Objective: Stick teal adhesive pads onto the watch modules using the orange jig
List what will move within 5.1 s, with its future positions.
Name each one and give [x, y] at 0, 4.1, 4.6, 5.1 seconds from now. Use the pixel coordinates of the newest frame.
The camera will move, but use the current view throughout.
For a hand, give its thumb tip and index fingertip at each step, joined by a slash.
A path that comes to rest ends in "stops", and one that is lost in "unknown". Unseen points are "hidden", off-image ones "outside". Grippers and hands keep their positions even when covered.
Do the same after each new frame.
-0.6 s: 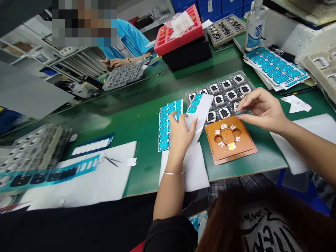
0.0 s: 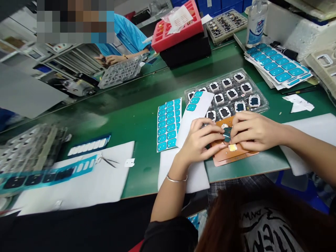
white watch module: [225, 112] hidden [229, 135] [233, 132]

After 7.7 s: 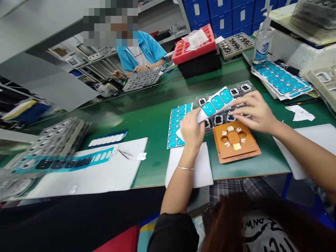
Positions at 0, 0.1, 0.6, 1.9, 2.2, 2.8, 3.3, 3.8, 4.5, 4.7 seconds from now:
white backing strip with teal pads: [208, 111] [209, 114] [209, 122] [182, 134] stops
white watch module: [218, 120] [218, 120] [218, 120] [218, 120] [219, 122] [223, 129] [239, 132] [241, 130] [234, 135] [234, 135]
teal adhesive pad: [226, 95] [232, 98] [241, 112] [232, 139] [234, 137] [234, 138] hidden hidden [232, 135] [232, 135]
teal adhesive pad: [217, 102] [223, 104] [228, 120] hidden hidden hidden hidden hidden hidden hidden
left hand: [201, 119]/[201, 109] [202, 121]/[205, 110] [211, 124]/[219, 118] [210, 128]/[221, 118] [211, 127]/[222, 119] [223, 134]/[230, 123] [233, 152]/[236, 142] [234, 156]/[236, 143] [235, 145]/[229, 128] [235, 144]/[229, 128]
right hand: [234, 116]/[229, 116] [230, 125]/[223, 124] [230, 121]/[219, 116] [241, 137]/[235, 142] [240, 136]/[234, 141] [233, 130]/[225, 131] [241, 127]/[236, 130] [244, 136]/[240, 133] [239, 139]/[235, 138] [239, 138]/[235, 137]

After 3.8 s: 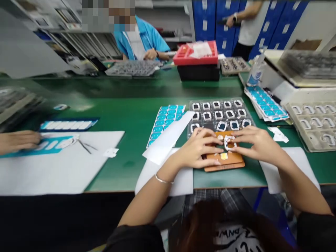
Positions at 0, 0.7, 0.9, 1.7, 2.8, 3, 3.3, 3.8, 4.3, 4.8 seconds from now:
white watch module: [230, 143] [222, 146] [222, 146] [232, 141] [220, 143] [218, 147] [218, 151] [218, 154] [220, 151] [219, 155]
teal adhesive pad: hidden [222, 147] [222, 146] [232, 141] [221, 142] [219, 144] [219, 148] [220, 152] [222, 150] [221, 153]
left hand: [221, 167]/[223, 155] [223, 156]/[220, 140] [224, 156]/[220, 139] [204, 132]/[204, 116] [223, 158]/[223, 132] [223, 166]/[223, 137] [221, 169]/[220, 143] [223, 168]/[216, 154] [220, 163]/[218, 165] [221, 170]/[217, 161]
right hand: [232, 149]/[229, 145] [227, 151]/[224, 150] [227, 150]/[224, 149] [236, 154]/[231, 133] [225, 147]/[216, 134] [223, 152]/[215, 137] [224, 157]/[214, 137] [224, 159]/[211, 139] [222, 158]/[212, 138] [222, 156]/[210, 140]

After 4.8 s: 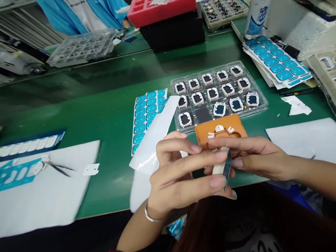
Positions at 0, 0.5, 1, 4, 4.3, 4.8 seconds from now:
white watch module: [223, 169] [222, 172] [222, 174] [227, 189] stops
teal adhesive pad: [227, 170] [226, 173] [227, 175] [231, 189] stops
left hand: [229, 191]/[221, 182] [231, 193]/[218, 184] [232, 194]/[219, 184] [223, 200]/[221, 188] [226, 199]/[217, 191] [230, 210]/[221, 191]
right hand: [228, 167]/[203, 143] [229, 167]/[201, 143] [228, 166]/[201, 145] [229, 172]/[205, 165] [230, 173]/[209, 168] [228, 176]/[213, 171]

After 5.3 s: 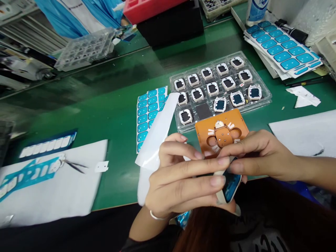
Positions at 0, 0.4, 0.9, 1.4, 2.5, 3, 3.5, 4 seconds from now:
white watch module: [228, 185] [230, 183] [230, 182] [221, 169] [220, 170] [223, 173] [230, 133] [214, 102]
teal adhesive pad: [232, 186] [233, 184] [234, 183] [222, 168] [222, 169] [225, 173] [231, 133] [215, 104]
left hand: [230, 211]/[221, 185] [233, 206]/[222, 185] [235, 208]/[223, 182] [223, 212]/[214, 155] [222, 213]/[218, 161] [228, 217]/[221, 165] [198, 152]/[192, 106] [173, 105]/[156, 100]
right hand: [225, 173]/[214, 167] [225, 175]/[214, 167] [222, 179]/[208, 168] [231, 185]/[203, 162] [223, 161]/[201, 153] [222, 162]/[203, 158] [235, 136]/[230, 119] [206, 103]/[208, 97]

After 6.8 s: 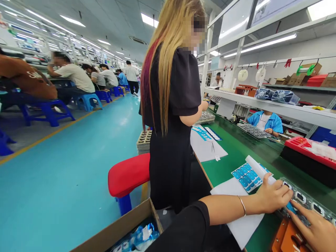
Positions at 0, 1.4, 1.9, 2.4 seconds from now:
white backing strip with teal pads: [262, 173] [247, 173] [257, 174] [255, 173]
left hand: [285, 197]/[288, 194] [257, 179]/[255, 168] [266, 181]/[262, 170] [281, 201]/[284, 197]

